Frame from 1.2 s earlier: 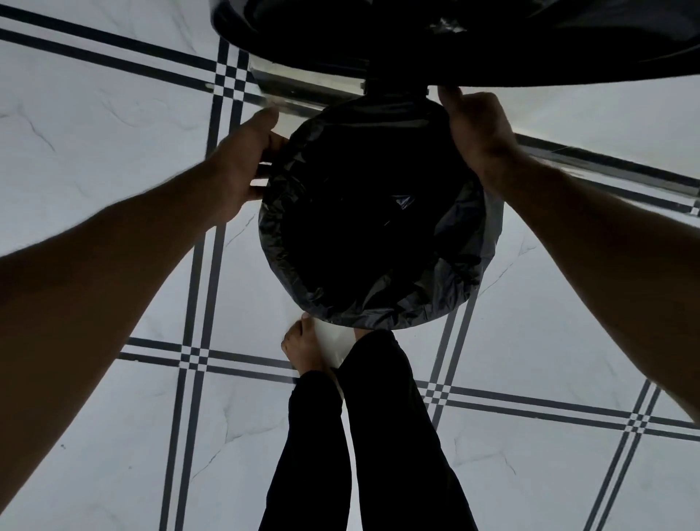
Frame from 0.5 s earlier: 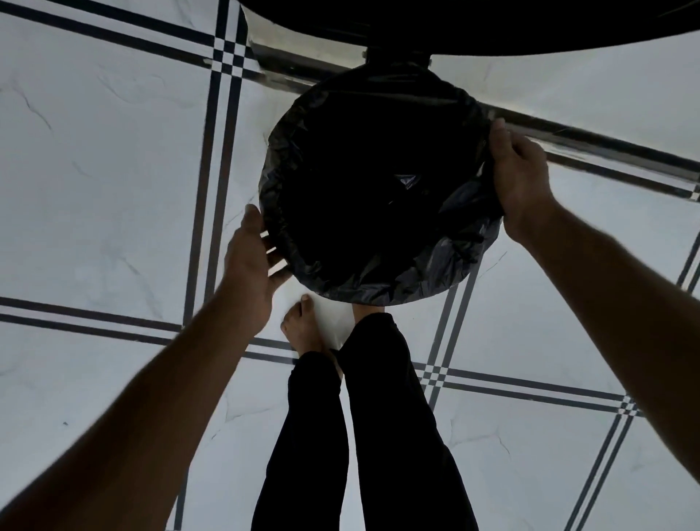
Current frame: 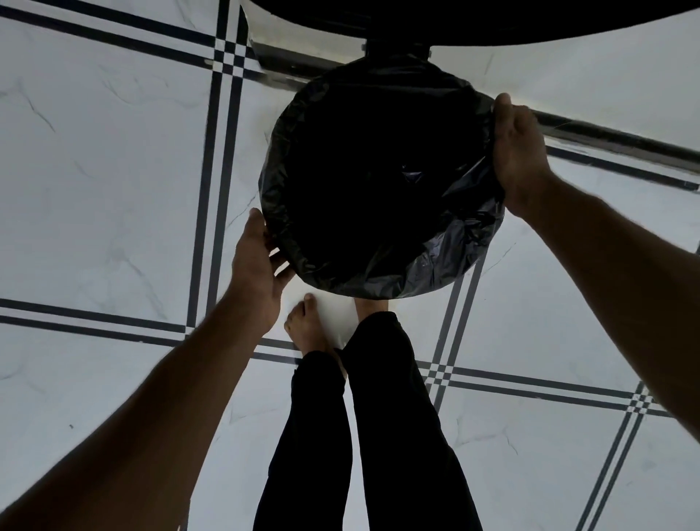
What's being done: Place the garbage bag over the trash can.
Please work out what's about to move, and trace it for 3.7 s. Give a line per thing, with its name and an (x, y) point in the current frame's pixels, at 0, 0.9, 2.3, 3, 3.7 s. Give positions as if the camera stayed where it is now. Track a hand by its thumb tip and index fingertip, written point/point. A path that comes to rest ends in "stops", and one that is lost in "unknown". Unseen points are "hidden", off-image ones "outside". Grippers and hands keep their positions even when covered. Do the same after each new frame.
black round trash can lid: (448, 18) (448, 18) (448, 18) (402, 162) (385, 188)
left hand: (262, 214)/(286, 215) (262, 247)/(312, 250) (232, 239)/(273, 244) (274, 152)/(282, 143) (309, 237)/(293, 220)
right hand: (505, 98)/(482, 131) (487, 236)/(456, 232) (532, 231)/(505, 228) (581, 187)/(575, 165) (483, 243)/(488, 224)

